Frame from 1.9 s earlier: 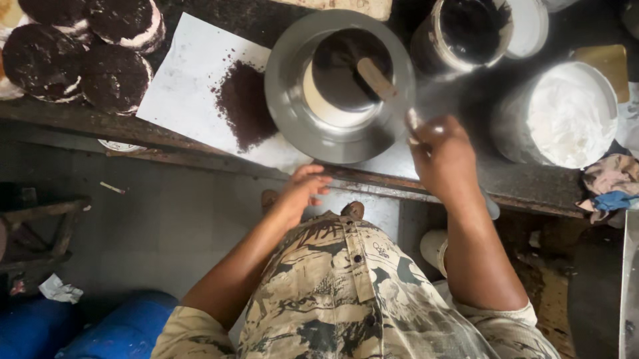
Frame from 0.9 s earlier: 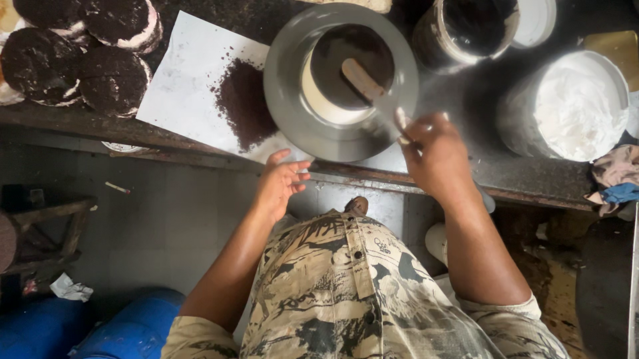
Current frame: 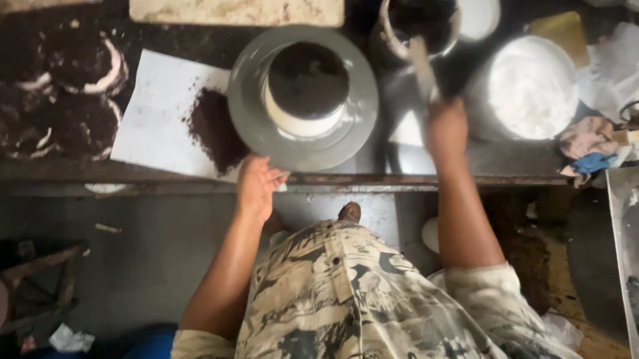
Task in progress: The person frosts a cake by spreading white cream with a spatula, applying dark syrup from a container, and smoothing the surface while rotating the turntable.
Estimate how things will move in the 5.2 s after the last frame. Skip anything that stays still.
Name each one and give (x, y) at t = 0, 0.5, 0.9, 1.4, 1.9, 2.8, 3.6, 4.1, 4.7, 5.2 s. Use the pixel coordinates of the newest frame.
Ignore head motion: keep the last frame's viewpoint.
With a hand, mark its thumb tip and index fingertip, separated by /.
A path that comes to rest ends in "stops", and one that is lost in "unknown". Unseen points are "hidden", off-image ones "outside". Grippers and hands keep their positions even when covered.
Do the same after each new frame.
metal spatula with black handle: (429, 88) (431, 141) (441, 108) stops
round gray cake turntable: (304, 100) (312, 90) (224, 121) (224, 121) (224, 121) (357, 116) (377, 112) (377, 108) (381, 104) (376, 109)
white frosted cake with chocolate top: (307, 87) (317, 79) (218, 112) (218, 112) (218, 112) (367, 108) (388, 104) (387, 99) (392, 95) (386, 100)
left hand: (262, 157)/(267, 153) (262, 151)/(258, 143) (237, 176)/(223, 158) (190, 197)/(180, 184) (216, 174)/(212, 160) (258, 153)/(262, 147) (244, 149)/(240, 133) (244, 148)/(236, 132) (236, 145)/(234, 132) (229, 146)/(234, 135)
right hand: (432, 110)/(436, 99) (433, 146)/(434, 137) (420, 111)/(428, 98) (247, 144)/(242, 131) (254, 120)/(255, 114) (410, 129)/(411, 122) (400, 118)/(402, 109) (408, 123)/(411, 111) (399, 119)/(398, 109) (405, 114)/(407, 105)

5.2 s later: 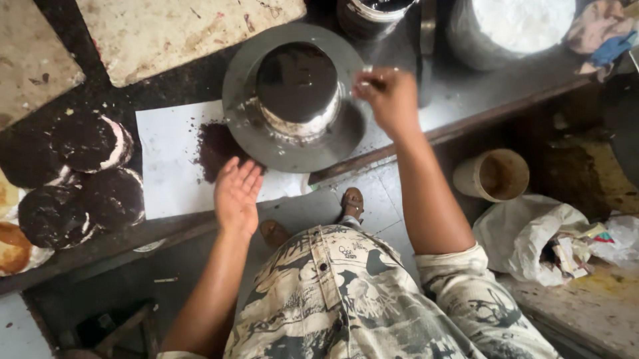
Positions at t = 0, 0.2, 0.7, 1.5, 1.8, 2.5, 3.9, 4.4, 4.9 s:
left hand: (229, 171)/(233, 157) (225, 171)/(230, 155) (218, 165)/(216, 146) (216, 168)/(208, 155) (189, 192)/(177, 184) (246, 159)/(251, 147) (239, 167)/(234, 159) (238, 166)/(233, 158) (234, 166)/(229, 158)
right hand: (379, 74)/(377, 64) (399, 70)/(398, 58) (407, 76)/(405, 59) (378, 114)/(376, 96) (251, 164)/(240, 153) (401, 134)/(399, 121) (372, 83)/(369, 75) (385, 76)/(385, 68) (381, 86)/(376, 74)

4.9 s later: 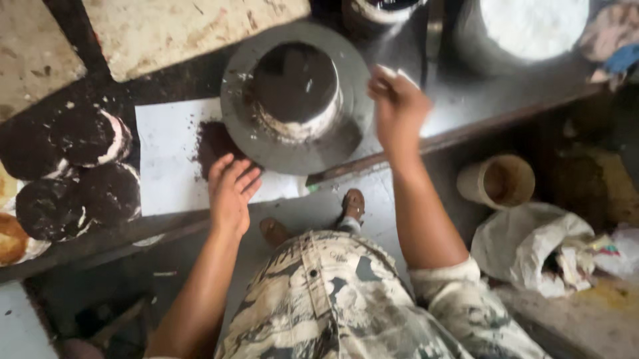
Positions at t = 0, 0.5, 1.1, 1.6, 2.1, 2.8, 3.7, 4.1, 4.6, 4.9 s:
metal spatula with black handle: (432, 52) (432, 52) (432, 52) (432, 52) (432, 52) (420, 83) outside outside outside outside
round gray cake turntable: (297, 99) (295, 106) (291, 101) (283, 110) (277, 114) (277, 146) stops
white frosted cake with chocolate top: (295, 89) (295, 96) (291, 91) (279, 101) (270, 107) (351, 132) stops
square gold cake board: hidden hidden hidden hidden hidden hidden outside outside outside (605, 151)
left hand: (235, 162)/(231, 153) (233, 164)/(228, 155) (234, 160)/(233, 150) (231, 162)/(233, 151) (227, 174)/(219, 167) (293, 175)/(264, 145) outside outside outside (555, 147)/(517, 119)
right hand: (384, 85)/(380, 72) (411, 88)/(410, 70) (385, 115)/(385, 97) (348, 160)/(356, 155) (348, 172)/(352, 158) (416, 132)/(427, 116) (619, 202)/outside (634, 228)/outside outside (635, 154)/(637, 121)

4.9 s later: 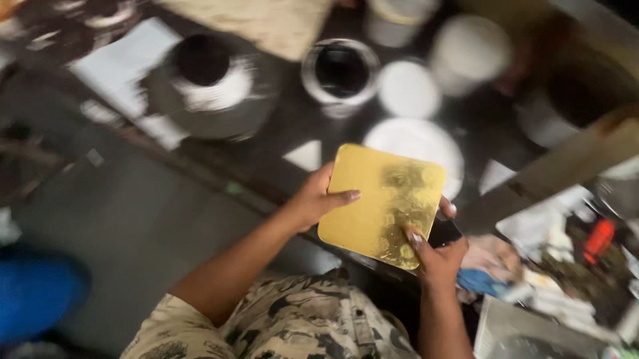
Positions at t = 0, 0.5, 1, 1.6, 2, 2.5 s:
metal spatula with black handle: (519, 191) (125, 174) outside (100, 38) (187, 137) (141, 121)
white frosted cake with chocolate top: (210, 71) (210, 71) (210, 71) (210, 71) (210, 71) (109, 53)
square gold cake board: (381, 205) (119, 232) outside outside (59, 116) (101, 101)
left hand: (359, 190)/(353, 160) (58, 201)/(65, 200) outside outside (36, 111)/(50, 100) (75, 84)/(100, 84)
right hand: (416, 231)/(430, 206) (174, 224)/(158, 198) (45, 187)/(15, 155) (143, 131)/(159, 87) (209, 168)/(231, 149) (179, 152)/(189, 129)

